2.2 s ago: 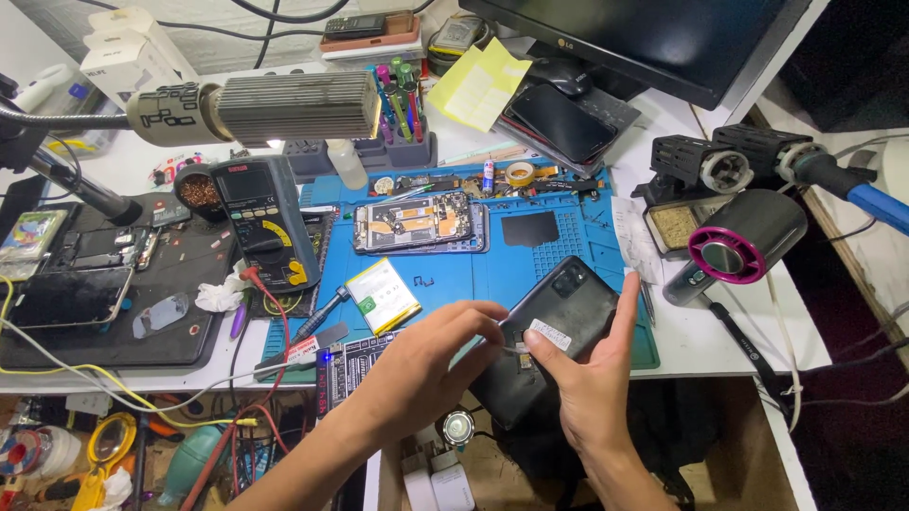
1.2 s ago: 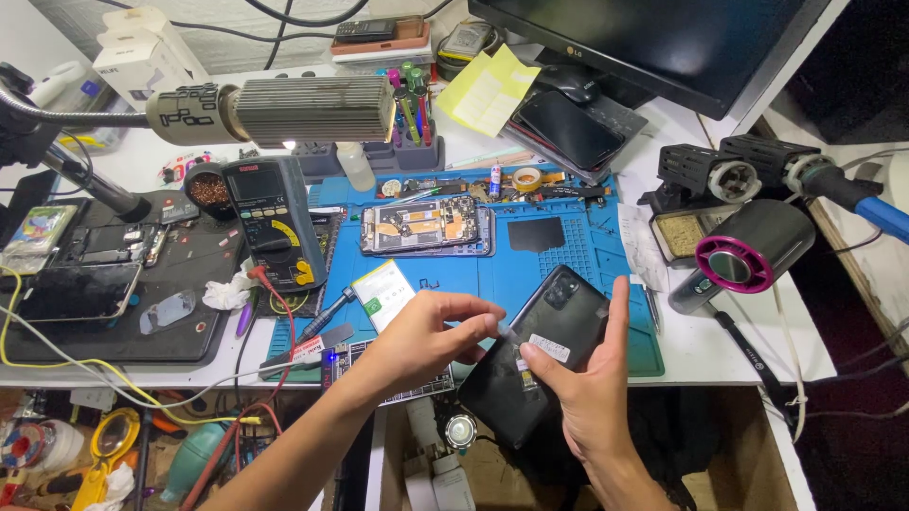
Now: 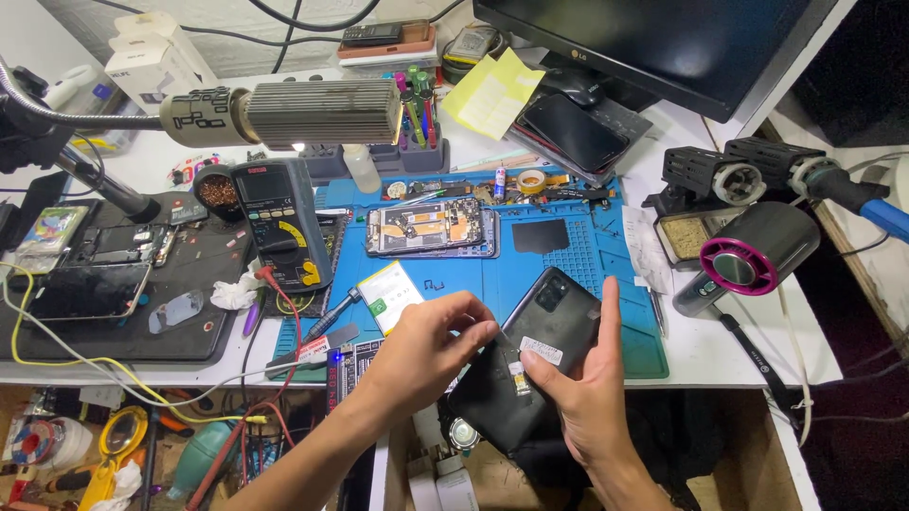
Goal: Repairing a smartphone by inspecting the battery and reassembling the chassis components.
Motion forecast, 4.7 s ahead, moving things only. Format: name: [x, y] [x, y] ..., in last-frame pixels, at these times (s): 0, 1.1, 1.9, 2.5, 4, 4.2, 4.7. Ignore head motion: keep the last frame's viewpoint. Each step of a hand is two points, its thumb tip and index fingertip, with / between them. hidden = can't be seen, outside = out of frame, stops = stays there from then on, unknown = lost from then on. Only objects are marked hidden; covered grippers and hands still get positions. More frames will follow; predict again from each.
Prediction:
black smartphone with white label: [531, 358] [522, 376] [512, 402] [509, 402] [525, 365] stops
clear tape strip: [508, 345] [504, 367] [488, 390] [489, 393] [505, 390] [499, 392] [489, 388]
left hand: [492, 327]/[487, 337] [489, 353]/[479, 359] [464, 385]/[477, 384] [476, 377]/[467, 380] [481, 405]/[496, 390] [471, 406]/[489, 406] [473, 399]/[477, 402]
right hand: [527, 355]/[613, 280] [511, 371]/[586, 283] [497, 390]/[541, 298] [495, 395]/[544, 294] [514, 369]/[599, 286] [510, 371]/[608, 286] [502, 376]/[614, 285]

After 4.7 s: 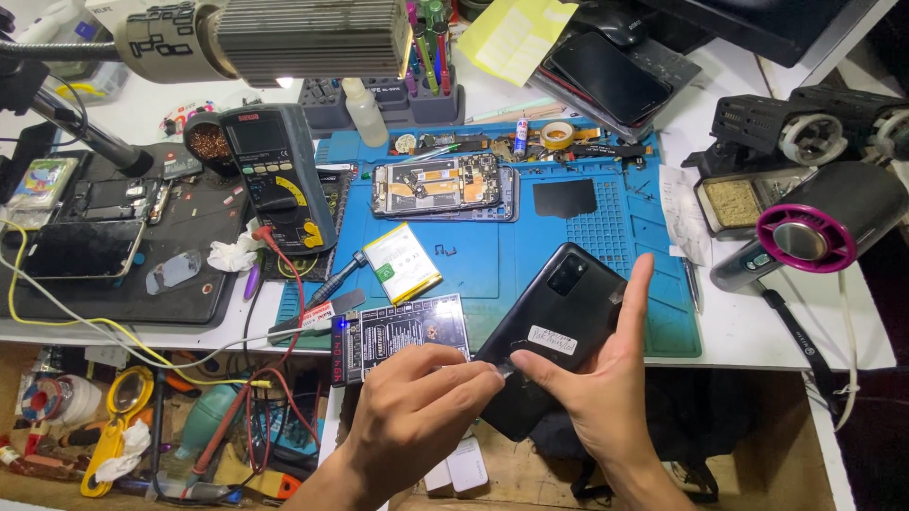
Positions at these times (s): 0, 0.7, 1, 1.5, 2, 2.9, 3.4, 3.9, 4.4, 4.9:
black smartphone with white label: [550, 341] [550, 342] [546, 342] [540, 349] [533, 349] [525, 330] [520, 333] [522, 340] [533, 326] [534, 327]
left hand: [488, 382]/[493, 385] [493, 377]/[494, 389] [470, 366]/[470, 340] [502, 360]/[508, 363] [504, 364]/[498, 360] [500, 356]/[497, 351] [490, 361]/[496, 343] [491, 369]/[476, 308] [519, 381]/[503, 361] [512, 369]/[506, 371]
right hand: [519, 354]/[651, 256] [528, 346]/[650, 259] [539, 340]/[649, 258] [529, 350]/[634, 255] [553, 341]/[637, 260] [522, 357]/[587, 268] [522, 351]/[550, 282] [524, 352]/[552, 295] [534, 350]/[567, 295] [534, 344]/[572, 290]

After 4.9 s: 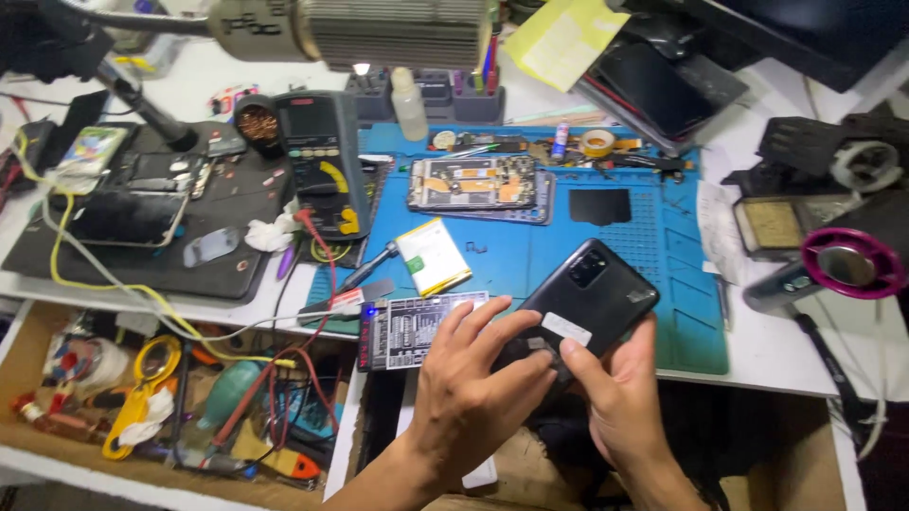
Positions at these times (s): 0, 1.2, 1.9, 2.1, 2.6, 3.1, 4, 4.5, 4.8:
black smartphone with white label: [567, 326] [584, 327] [579, 327] [569, 331] [558, 339] [566, 334] [582, 333] [599, 323] [630, 311]
clear tape strip: hidden hidden [553, 357] [545, 347] [545, 352] [545, 356] [561, 368] [575, 388] [536, 368]
left hand: [549, 363]/[543, 364] [547, 362]/[547, 366] [541, 360]/[538, 363] [539, 352]/[526, 341] [524, 329]/[515, 330] [524, 374]/[510, 386] [529, 400]/[534, 410] [535, 431]/[530, 438] [498, 427]/[492, 428]
right hand: [567, 343]/[608, 293] [561, 349]/[617, 292] [565, 350]/[611, 288] [556, 356]/[602, 291] [545, 363]/[587, 294] [552, 352]/[596, 291] [568, 337]/[615, 290] [592, 323]/[643, 280] [620, 316]/[678, 272]

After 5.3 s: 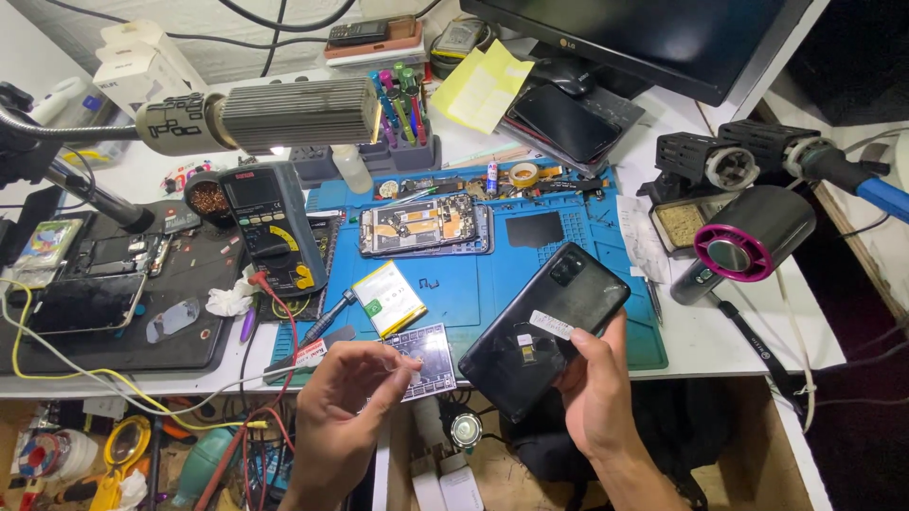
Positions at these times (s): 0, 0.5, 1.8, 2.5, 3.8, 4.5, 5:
black smartphone with white label: [545, 331] [536, 331] [600, 326] [557, 338] [553, 314] stops
left hand: [408, 375]/[396, 365] [411, 376]/[401, 365] [493, 350]/[501, 313] [456, 326]/[466, 315] [465, 345]/[456, 359] [468, 349]/[463, 352] [468, 345]/[472, 343]
right hand: [575, 330]/[587, 279] [553, 345]/[572, 290] [639, 331]/[650, 276] [602, 332]/[599, 281] [534, 346]/[547, 280] [535, 348]/[547, 282] [541, 346]/[555, 278]

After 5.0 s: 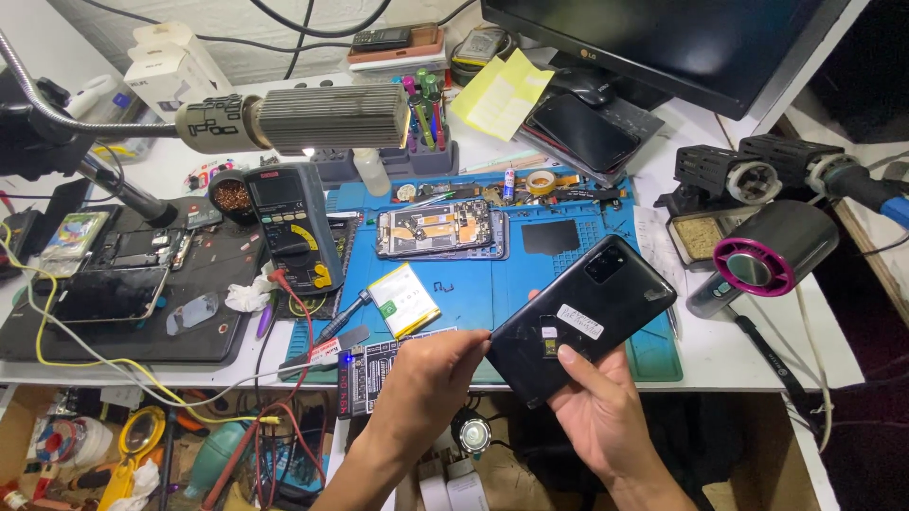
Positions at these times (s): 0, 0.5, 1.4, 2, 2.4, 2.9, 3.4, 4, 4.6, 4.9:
black smartphone with white label: [579, 321] [575, 323] [577, 336] [602, 320] [615, 311] [548, 315] [514, 417] [521, 409] stops
small clear tape piece: hidden [487, 339] [508, 349] [506, 336] [510, 348] hidden hidden hidden hidden hidden
left hand: [486, 347]/[489, 346] [482, 348]/[488, 341] [500, 366]/[491, 387] [501, 346]/[503, 349] [502, 383]/[495, 367] [467, 311]/[473, 302] [514, 349]/[501, 306] [503, 321]/[507, 321] [501, 324]/[506, 326] [490, 314]/[501, 329]
right hand: [561, 351]/[575, 284] [560, 350]/[570, 288] [586, 369]/[569, 315] [602, 349]/[610, 284] [607, 335]/[627, 283] [697, 346]/[569, 298] [519, 387]/[507, 351] [519, 378]/[518, 322] stops

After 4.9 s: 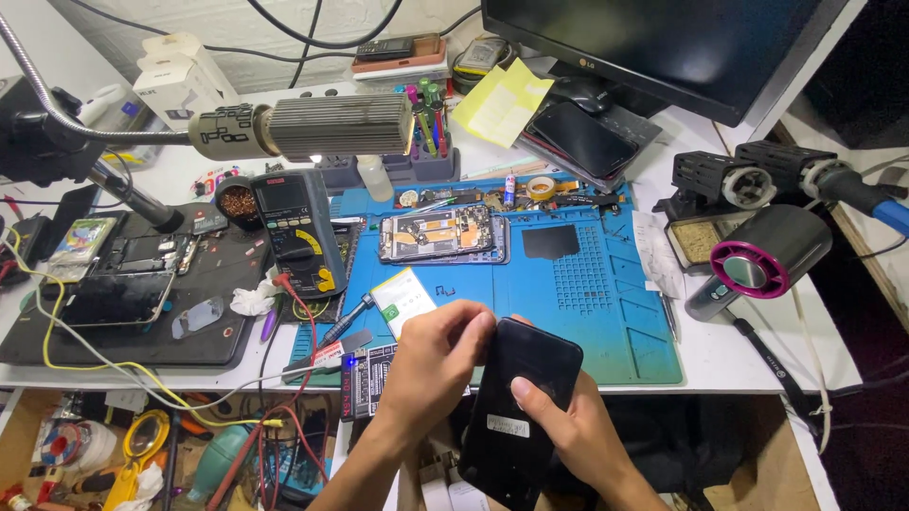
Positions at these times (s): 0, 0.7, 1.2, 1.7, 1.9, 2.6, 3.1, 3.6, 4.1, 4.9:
black smartphone with white label: [520, 412] [572, 425] [593, 345] [607, 338] [616, 334] [590, 378] [583, 392] [596, 358] [624, 342] [537, 323]
small clear tape piece: [497, 319] [523, 330] hidden hidden hidden hidden hidden hidden hidden hidden
small clear tape piece: hidden hidden hidden hidden hidden [509, 303] [522, 295] [498, 324] [503, 341] hidden
left hand: [489, 316]/[500, 331] [512, 326]/[529, 338] [502, 370]/[508, 375] [502, 413]/[519, 371] [474, 361]/[498, 328] [505, 318]/[507, 295] [518, 304]/[523, 299] [491, 320]/[486, 330] [508, 377]/[502, 383] [459, 300]/[439, 255]
right hand: [518, 381]/[515, 327] [581, 385]/[541, 329] [633, 321]/[624, 306] [651, 324]/[639, 302] [652, 325]/[646, 305] [572, 378]/[579, 329] [571, 426]/[628, 398] [641, 334]/[622, 282] [646, 338]/[677, 289] [694, 347]/[553, 298]

